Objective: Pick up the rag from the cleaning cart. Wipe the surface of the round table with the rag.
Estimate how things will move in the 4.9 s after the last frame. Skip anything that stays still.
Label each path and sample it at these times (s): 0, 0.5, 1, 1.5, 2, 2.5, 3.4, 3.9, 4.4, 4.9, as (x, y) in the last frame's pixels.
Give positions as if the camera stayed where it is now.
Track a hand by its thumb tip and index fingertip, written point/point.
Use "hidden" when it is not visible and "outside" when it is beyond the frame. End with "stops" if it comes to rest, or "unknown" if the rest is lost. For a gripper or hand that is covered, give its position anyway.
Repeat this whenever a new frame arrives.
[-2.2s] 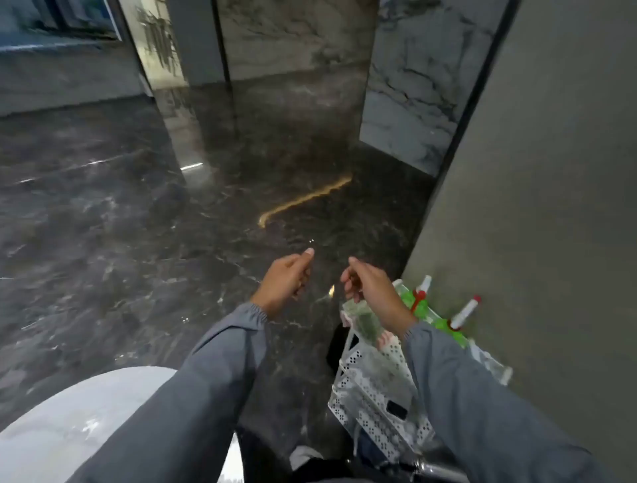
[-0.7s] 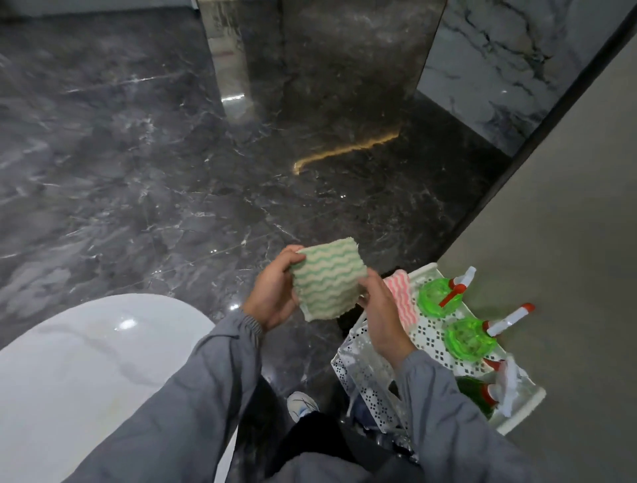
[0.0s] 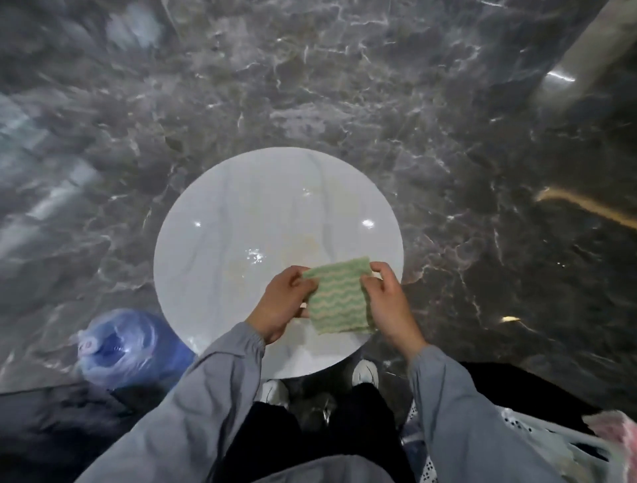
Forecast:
green wavy-striped rag: (339, 296) (291, 336) (283, 346) (327, 335) (346, 321) (351, 318) (305, 343) (344, 306) (355, 305) (331, 334)
left hand: (313, 282)/(317, 280) (274, 327)/(271, 320) (259, 337)/(254, 328) (252, 343)/(253, 342) (253, 342)/(253, 342) (253, 344)/(254, 343) (250, 344)/(251, 344) (250, 344)/(251, 344) (252, 343)/(253, 344) (251, 348)/(254, 358)
right hand: (365, 273)/(361, 269) (310, 319)/(309, 314) (280, 339)/(279, 317) (308, 331)/(309, 305) (329, 315)/(330, 290) (335, 312)/(335, 288) (284, 352)/(279, 325) (326, 300)/(327, 276) (339, 297)/(340, 273) (317, 333)/(311, 307)

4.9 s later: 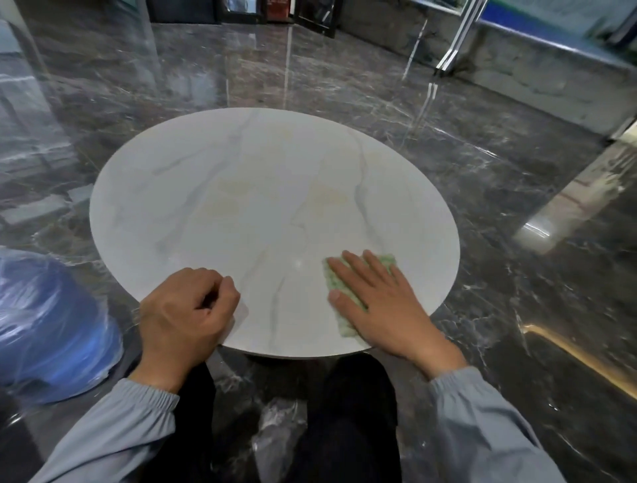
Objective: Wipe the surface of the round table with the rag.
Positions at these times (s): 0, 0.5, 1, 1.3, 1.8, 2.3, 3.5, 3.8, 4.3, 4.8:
green wavy-striped rag: (363, 294) (282, 304) (373, 264) (330, 285) (369, 297) (416, 286) (252, 324) (156, 268) (269, 329) (141, 235)
left hand: (219, 274)/(215, 301) (217, 278)/(212, 304) (220, 280)/(211, 307) (221, 279)/(213, 307) (223, 282)/(211, 309) (217, 274)/(210, 305) (142, 306)/(120, 291) (117, 309)/(112, 288) (138, 301)/(138, 298) (112, 286)/(120, 288)
right hand: (337, 291)/(333, 254) (244, 320)/(239, 274) (342, 257)/(345, 227) (305, 288)/(298, 251) (335, 291)/(339, 255) (385, 276)/(387, 247) (229, 350)/(211, 306) (116, 275)/(104, 243) (239, 354)/(228, 310) (97, 240)/(90, 213)

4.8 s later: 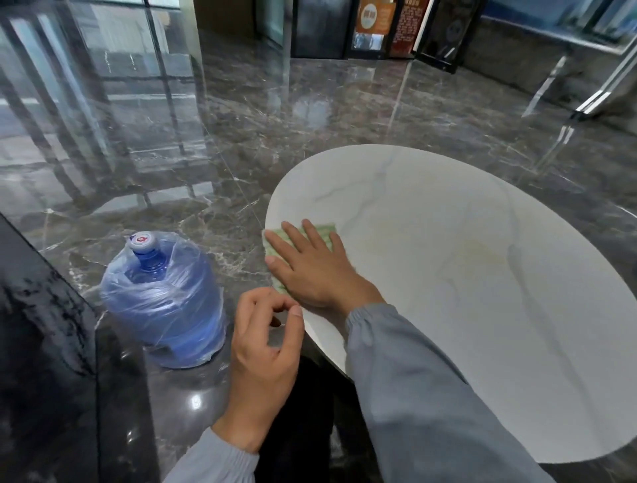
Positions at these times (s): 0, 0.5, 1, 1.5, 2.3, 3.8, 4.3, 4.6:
green wavy-striped rag: (302, 259) (354, 338) (347, 311) (375, 290) (374, 271) (479, 287) (432, 275) (478, 260)
left hand: (292, 310)/(295, 312) (284, 309)/(289, 310) (288, 277)/(287, 265) (319, 242)/(307, 236) (324, 256)/(308, 245) (394, 309)/(388, 302) stops
right hand: (272, 258)/(267, 230) (320, 356)/(309, 306) (317, 314)/(307, 275) (346, 280)/(341, 249) (345, 260)/(343, 233) (450, 276)/(449, 250) (409, 267)/(404, 238) (449, 248)/(453, 228)

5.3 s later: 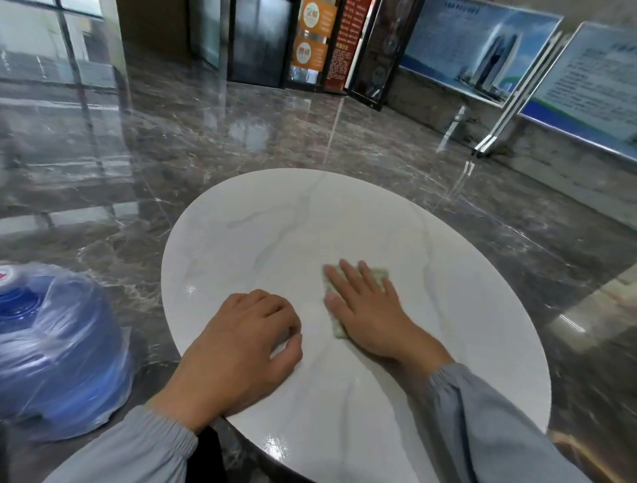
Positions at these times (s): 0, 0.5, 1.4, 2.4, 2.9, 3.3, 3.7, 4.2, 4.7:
green wavy-striped rag: (359, 301) (414, 301) (367, 404) (386, 361) (405, 343) (444, 423) (373, 458) (450, 416) (512, 389)
right hand: (332, 294)/(330, 263) (388, 291)/(389, 264) (341, 415)/(326, 360) (355, 352)/(354, 310) (374, 330)/(375, 296) (413, 409)/(403, 359) (328, 455)/(327, 387) (412, 397)/(412, 351) (484, 374)/(483, 340)

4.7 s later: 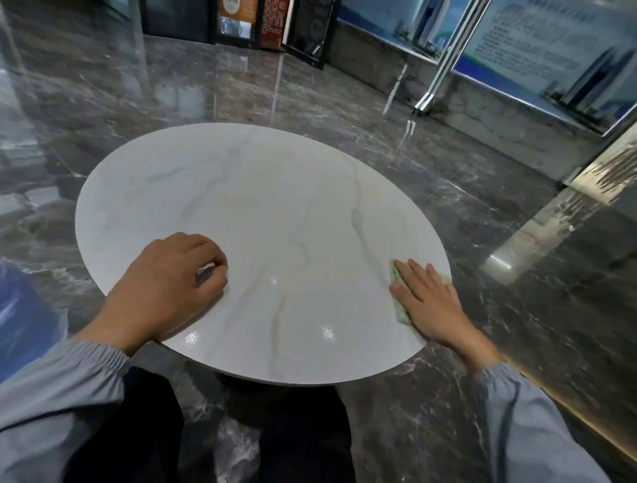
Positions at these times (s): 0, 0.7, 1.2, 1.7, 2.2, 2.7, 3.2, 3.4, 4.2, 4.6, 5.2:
green wavy-striped rag: (420, 294) (428, 286) (285, 341) (434, 267) (249, 335) (429, 263) (302, 296) (416, 263) (353, 266) (373, 253) (390, 250)
left hand: (221, 267)/(219, 273) (221, 268)/(220, 272) (223, 268)/(221, 273) (220, 266)/(220, 273) (216, 262)/(219, 266) (216, 261)/(216, 268) (214, 262)/(216, 267) (214, 263)/(214, 268) (209, 260)/(211, 265) (199, 251)/(201, 255) (173, 236)/(180, 243)
right hand: (398, 285)/(399, 261) (404, 275)/(406, 253) (253, 351)/(243, 301) (412, 260)/(412, 246) (212, 351)/(198, 305) (407, 254)/(411, 239) (277, 296)/(268, 261) (393, 253)/(396, 235) (330, 261)/(327, 234) (349, 245)/(349, 223) (366, 241)/(370, 223)

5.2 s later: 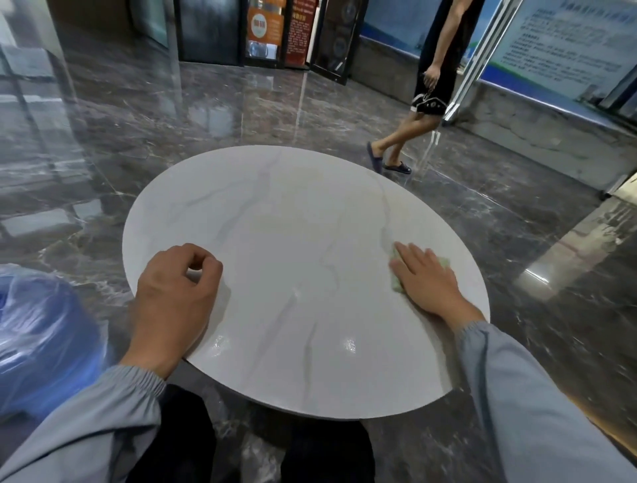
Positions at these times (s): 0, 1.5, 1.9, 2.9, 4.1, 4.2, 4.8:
green wavy-striped rag: (420, 271) (357, 253) (246, 343) (336, 231) (219, 240) (282, 226) (227, 229)
left hand: (207, 261)/(214, 268) (183, 253)/(197, 263) (184, 251)/(198, 258) (170, 254)/(181, 274) (167, 269)/(156, 304) (169, 270)/(154, 301) (191, 265)/(167, 291)
right hand: (395, 262)/(398, 242) (333, 246)/(334, 226) (226, 362)/(201, 323) (311, 227)/(314, 209) (190, 242)/(184, 216) (257, 224)/(257, 203) (198, 230)/(195, 206)

